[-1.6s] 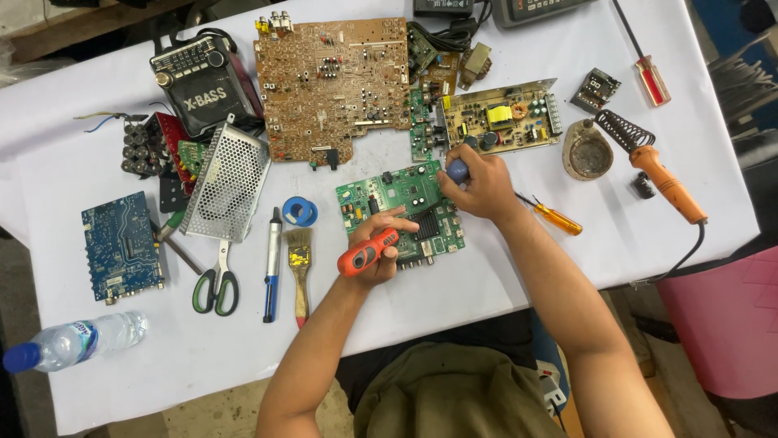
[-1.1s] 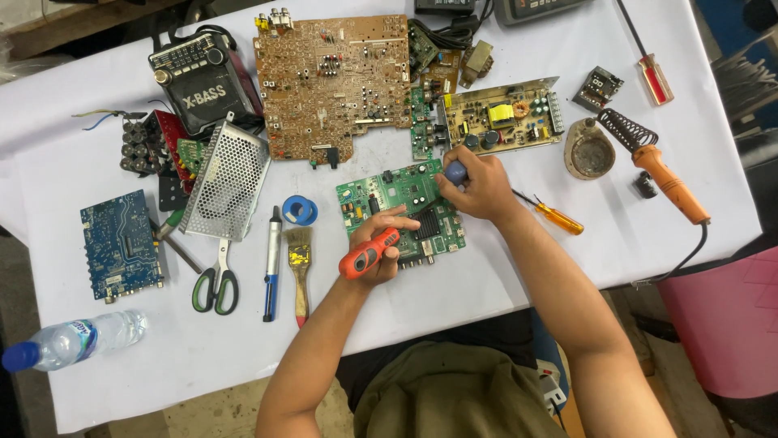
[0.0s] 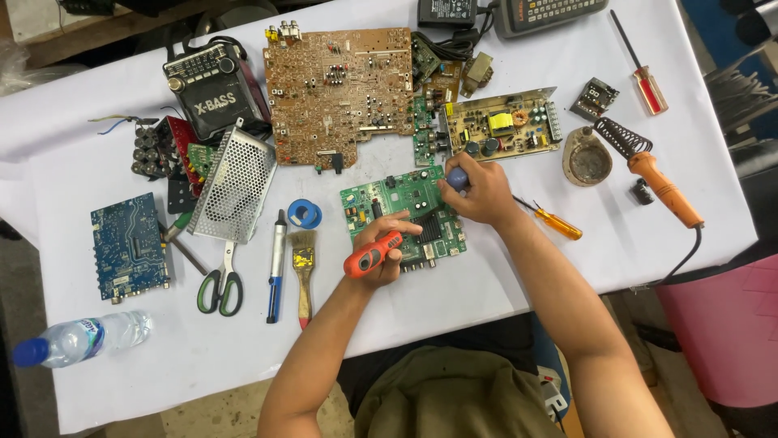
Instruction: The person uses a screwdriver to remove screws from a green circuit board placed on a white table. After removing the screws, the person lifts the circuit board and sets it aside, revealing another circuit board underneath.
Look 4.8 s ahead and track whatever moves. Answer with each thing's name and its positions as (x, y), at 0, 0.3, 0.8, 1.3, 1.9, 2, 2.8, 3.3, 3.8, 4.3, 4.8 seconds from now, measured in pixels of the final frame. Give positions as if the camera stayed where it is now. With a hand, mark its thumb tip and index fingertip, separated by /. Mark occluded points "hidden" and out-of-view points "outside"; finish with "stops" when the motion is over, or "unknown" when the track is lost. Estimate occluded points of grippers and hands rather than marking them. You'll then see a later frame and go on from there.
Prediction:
red-orange handled screwdriver with black inlays: (382, 248) (381, 247) (383, 244) (366, 249) (362, 246) (362, 245) (352, 227) (353, 227) (342, 230) stops
blue-handled screwdriver: (457, 179) (458, 178) (459, 174) (453, 185) (447, 211) (443, 220) (442, 218) (441, 218) (445, 212) stops
left hand: (400, 256)/(399, 223) (401, 256)/(399, 222) (401, 252)/(399, 220) (382, 262)/(377, 222) (371, 259)/(374, 223) (373, 258)/(377, 222) (356, 236)/(367, 204) (353, 235)/(364, 203) (342, 238)/(350, 204) (343, 239)/(351, 205) (351, 241)/(358, 208)
right hand: (437, 182)/(450, 178) (436, 181)/(452, 178) (439, 177)/(453, 173) (433, 192)/(442, 187) (432, 226)/(434, 221) (430, 237)/(432, 233) (428, 233)/(433, 230) (427, 233)/(433, 230) (429, 227)/(434, 224) stops

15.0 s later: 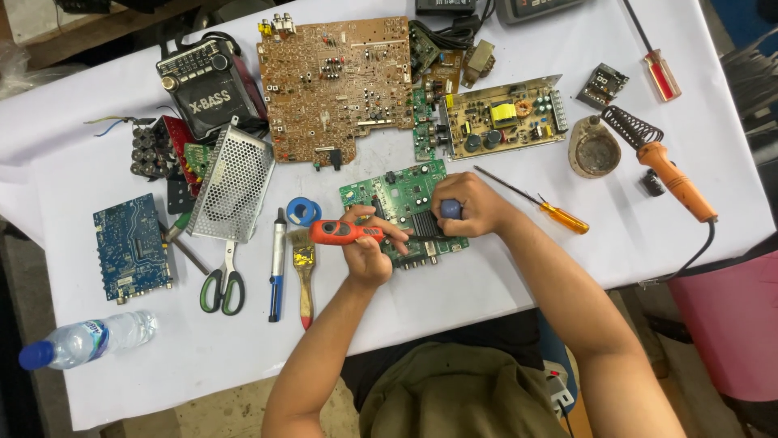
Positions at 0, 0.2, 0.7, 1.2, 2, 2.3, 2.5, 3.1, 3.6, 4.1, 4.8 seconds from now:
left hand: (361, 243)/(371, 209) (363, 243)/(372, 209) (348, 239)/(360, 205) (347, 232)/(361, 202) (354, 235)/(369, 204) (354, 235)/(369, 204) (354, 235)/(367, 205) (348, 239)/(361, 205) (356, 243)/(366, 209) (362, 252)/(370, 216) (365, 254)/(371, 219)

